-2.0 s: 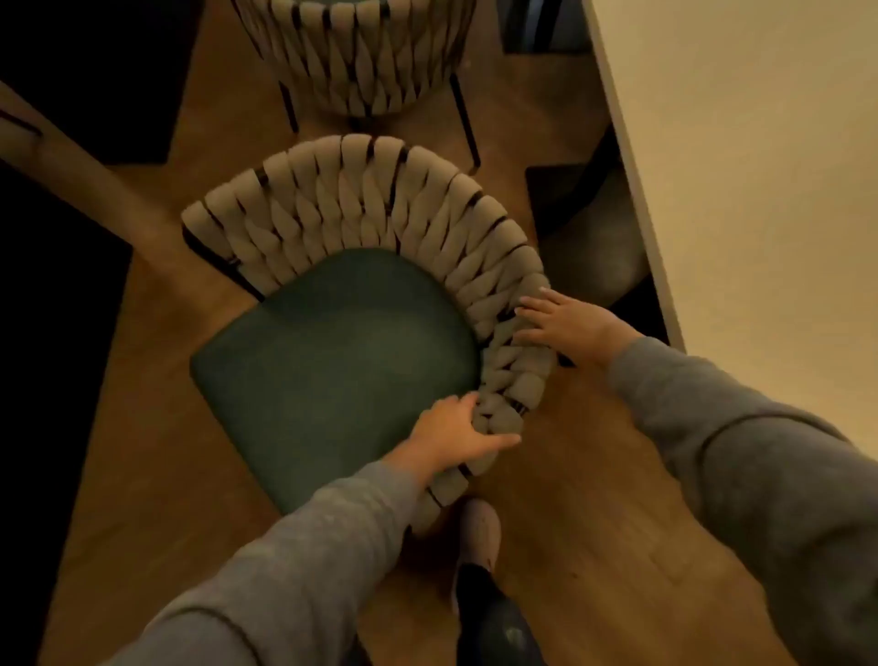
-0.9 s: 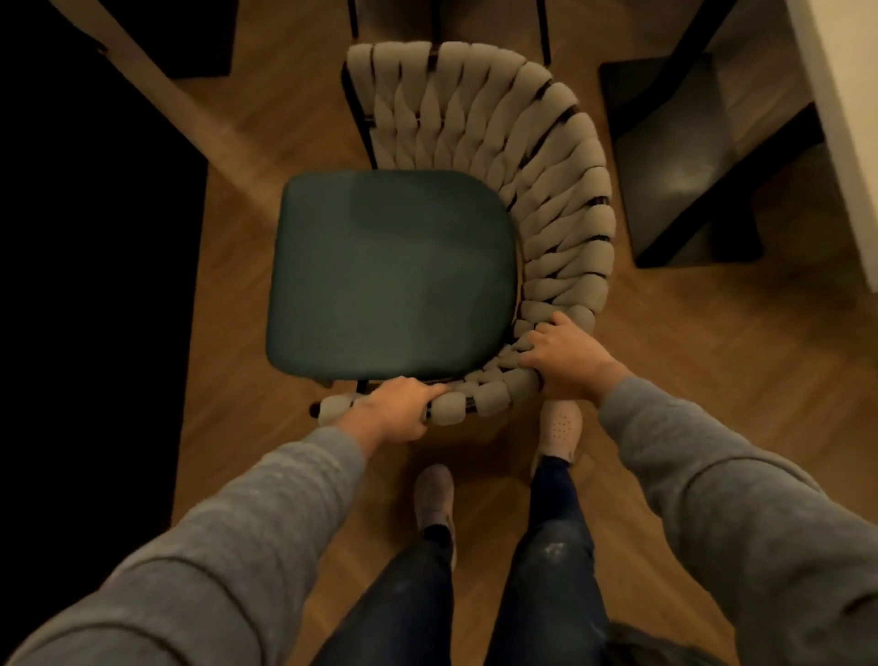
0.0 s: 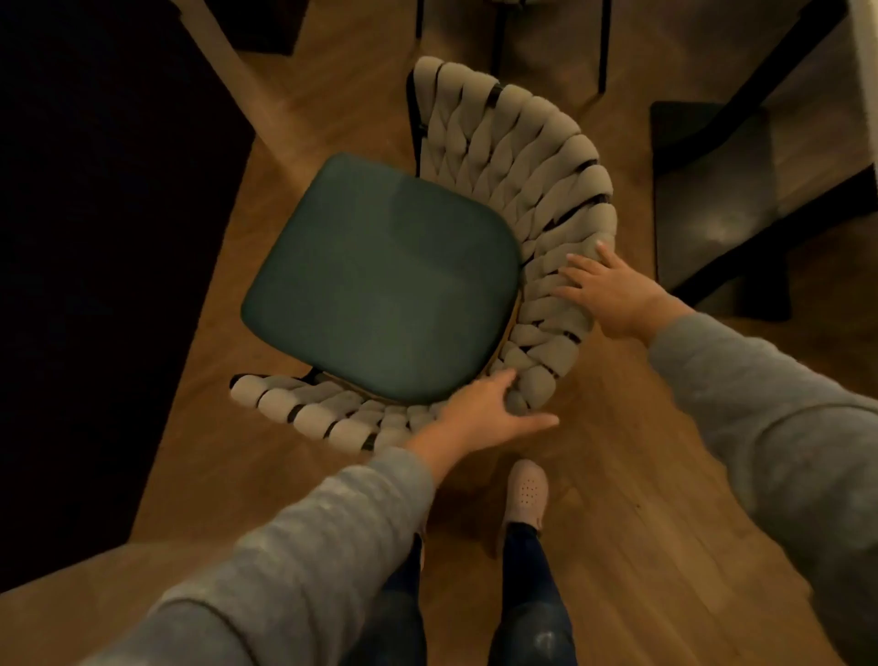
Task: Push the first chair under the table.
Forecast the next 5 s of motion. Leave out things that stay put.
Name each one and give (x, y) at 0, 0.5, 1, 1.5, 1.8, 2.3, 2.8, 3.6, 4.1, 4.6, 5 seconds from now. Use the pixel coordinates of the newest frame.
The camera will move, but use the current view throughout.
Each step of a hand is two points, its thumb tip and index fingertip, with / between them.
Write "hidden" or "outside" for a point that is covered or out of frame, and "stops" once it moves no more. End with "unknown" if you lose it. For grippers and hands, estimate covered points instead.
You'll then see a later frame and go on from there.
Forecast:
woven chair with green seat: (425, 268) (438, 285) (454, 372) (463, 398) (497, 328) (543, 238) (526, 198) (596, 173) (637, 142) (685, 120) (717, 120)
left hand: (555, 418)/(515, 368) (522, 420)/(526, 378) (446, 550)/(475, 511) (364, 540)/(405, 521) (368, 408)/(403, 407) (393, 239)/(428, 259) (395, 142)/(413, 177) (474, 104)/(487, 129) (534, 51)/(542, 78) (580, 42)/(589, 68) (610, 51)/(626, 78)
right hand: (597, 315)/(547, 285) (594, 323)/(572, 306) (572, 511)/(563, 481) (508, 566)/(509, 540) (490, 479)/(493, 460) (467, 349)/(476, 345) (409, 251)/(420, 259) (476, 192)/(489, 195) (514, 138)/(524, 144) (571, 121)/(577, 130) (607, 131)/(610, 139)

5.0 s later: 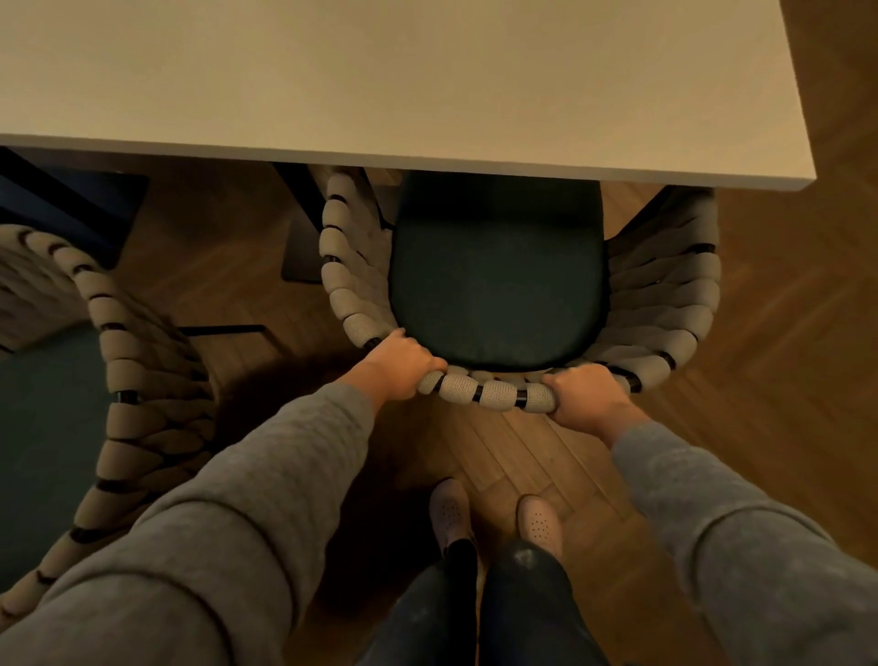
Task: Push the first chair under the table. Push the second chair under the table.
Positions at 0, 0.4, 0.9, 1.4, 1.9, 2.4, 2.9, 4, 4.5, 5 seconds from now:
woven chair with green seat: (505, 282) (505, 282) (393, 324) stops
woven chair with green seat: (75, 412) (75, 412) (75, 412) (75, 412) (76, 408) (113, 439) (178, 508) (201, 547) (137, 523) (101, 497)
left hand: (420, 384)/(445, 365) (408, 384)/(432, 364) (346, 399)/(341, 348) (146, 502)/(76, 466) (121, 501)/(113, 475) (147, 581)/(147, 549) outside outside outside outside
right hand: (542, 399)/(540, 392) (526, 406)/(516, 382) (386, 408)/(369, 347) (164, 401)/(74, 394) (139, 356)/(124, 369) (182, 417)/(170, 424) (268, 588)/(255, 582) (294, 532)/(280, 532) (207, 550)/(198, 545) (139, 544)/(130, 542)

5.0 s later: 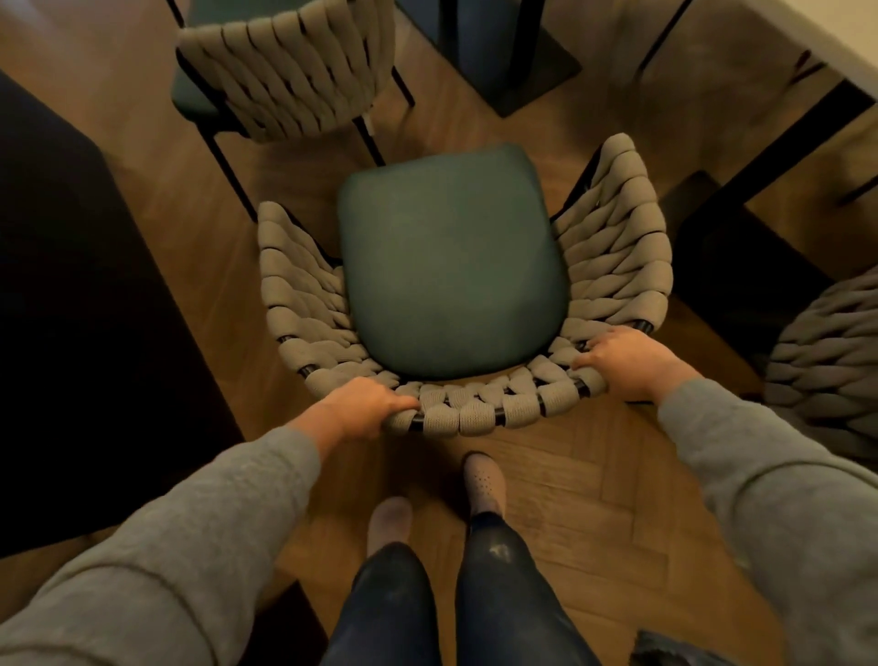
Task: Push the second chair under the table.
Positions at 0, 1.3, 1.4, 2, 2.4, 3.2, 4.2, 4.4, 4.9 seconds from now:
woven chair with green seat: (464, 288) (552, 309) (564, 297) (596, 247) (597, 240) (608, 239) (621, 256) (619, 259) (633, 229)
left hand: (390, 419)/(420, 400) (399, 316)/(437, 324) (415, 298)/(450, 306) (462, 232)/(488, 238) (500, 223)/(498, 214) (479, 185)/(446, 159) (523, 307)/(553, 274) (519, 268)/(564, 271) (534, 184)/(573, 198)
right hand: (595, 376)/(570, 364) (558, 457)/(554, 444) (574, 439)/(569, 427) (611, 359)/(609, 342) (588, 310)/(611, 327) (685, 333)/(708, 353) (604, 368)/(648, 309) (644, 359)/(637, 339) (631, 285)/(626, 275)

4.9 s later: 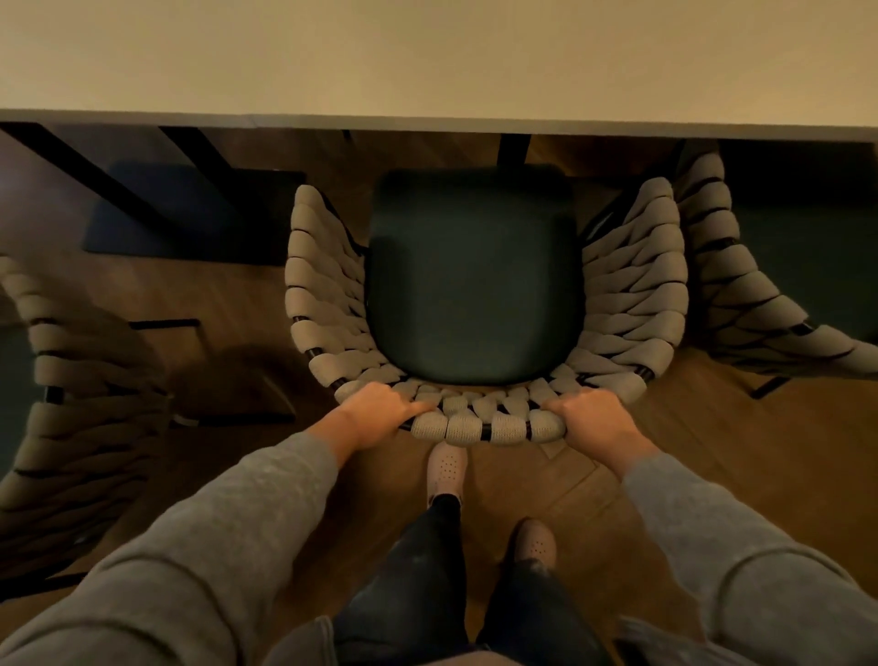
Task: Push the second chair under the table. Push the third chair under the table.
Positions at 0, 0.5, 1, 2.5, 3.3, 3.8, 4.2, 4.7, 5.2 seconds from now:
woven chair with green seat: (480, 302) (484, 257) (492, 252) (401, 256) stops
woven chair with green seat: (66, 419) (66, 419) (66, 419) (66, 419) (27, 403) (91, 432) (169, 473) (200, 477) (140, 453)
left hand: (403, 410)/(442, 387) (403, 338)/(441, 321) (408, 335)/(443, 317) (3, 401)/outside (85, 355)/(56, 344) (161, 479)/(145, 451) (211, 616)/(200, 573) (236, 632)/(237, 592) (91, 650)/(99, 609)
right hand: (554, 415)/(539, 402) (546, 354)/(529, 340) (549, 352)/(534, 339) (63, 325)/outside (49, 281)/(36, 300) (165, 379)/(146, 385) (242, 511)/(225, 501) (279, 418)/(268, 428) (208, 449)/(191, 453)

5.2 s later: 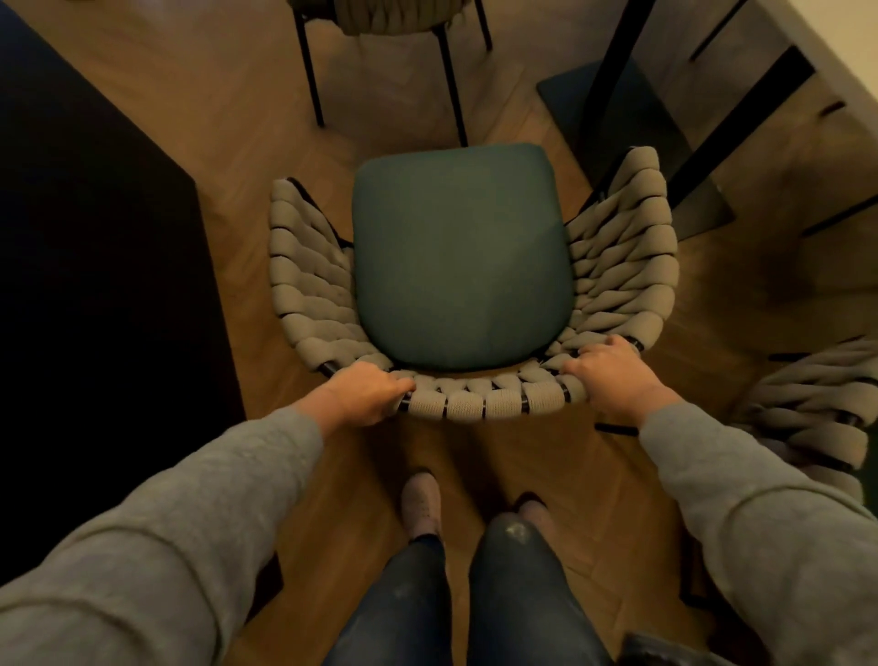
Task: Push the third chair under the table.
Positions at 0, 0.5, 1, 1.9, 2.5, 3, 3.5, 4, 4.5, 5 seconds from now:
woven chair with green seat: (469, 286) (472, 209) (462, 212) (556, 283) (614, 275) (626, 266) (661, 259) (659, 267) (638, 272) (643, 234)
left hand: (392, 405)/(411, 382) (373, 285)/(400, 266) (338, 264)/(357, 260) (412, 235)/(429, 247) (495, 204)/(507, 216) (516, 165)/(525, 181) (561, 158)/(575, 170) (559, 163)/(569, 172) (536, 167)/(549, 177) (550, 116)/(565, 130)
right hand: (577, 391)/(556, 373) (550, 304)/(527, 283) (496, 314)/(487, 300) (499, 386)/(503, 370) (581, 355)/(578, 339) (571, 327)/(578, 309) (626, 300)/(630, 283) (630, 306)/(632, 290) (615, 310)/(617, 293) (625, 252)/(620, 240)

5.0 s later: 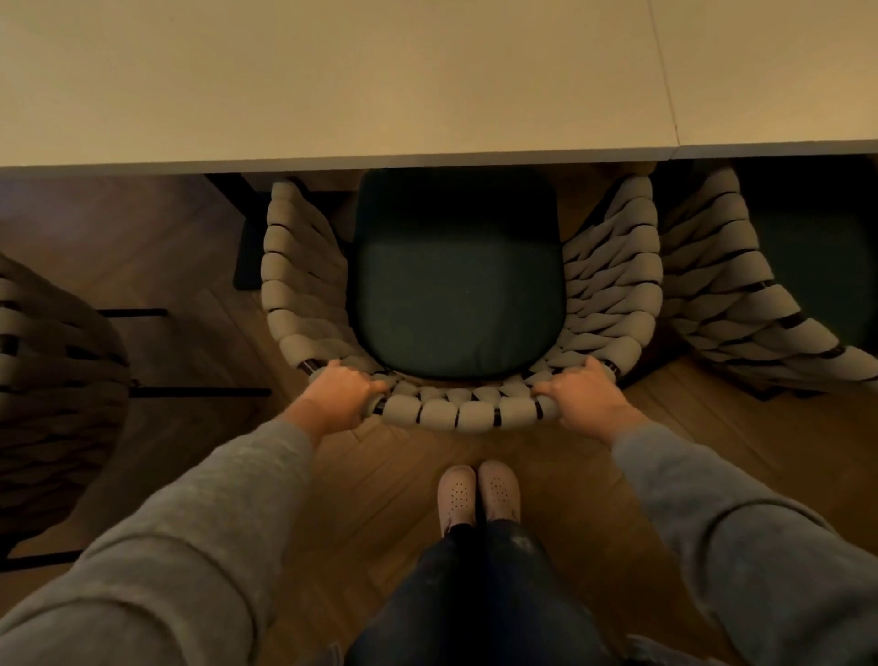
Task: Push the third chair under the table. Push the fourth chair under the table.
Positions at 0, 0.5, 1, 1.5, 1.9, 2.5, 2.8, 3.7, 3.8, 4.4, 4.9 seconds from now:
woven chair with grey seat: (55, 398) (55, 398) (55, 398) (55, 398) (55, 398) (55, 398) outside outside outside outside (94, 533)
left hand: (367, 403)/(384, 387) (344, 373)/(359, 361) (359, 371)/(375, 352) (316, 411)/(309, 351) (91, 471)/(45, 422) outside (35, 346)/(11, 327) (27, 500)/outside (30, 469)/outside (66, 576)/(59, 547) outside
right hand: (556, 407)/(533, 397) (521, 387)/(504, 375) (534, 383)/(519, 373) (453, 395)/(451, 347) (192, 386)/(154, 339) (6, 292)/outside outside outside outside (79, 408)/(75, 418) (197, 552)/(179, 551)

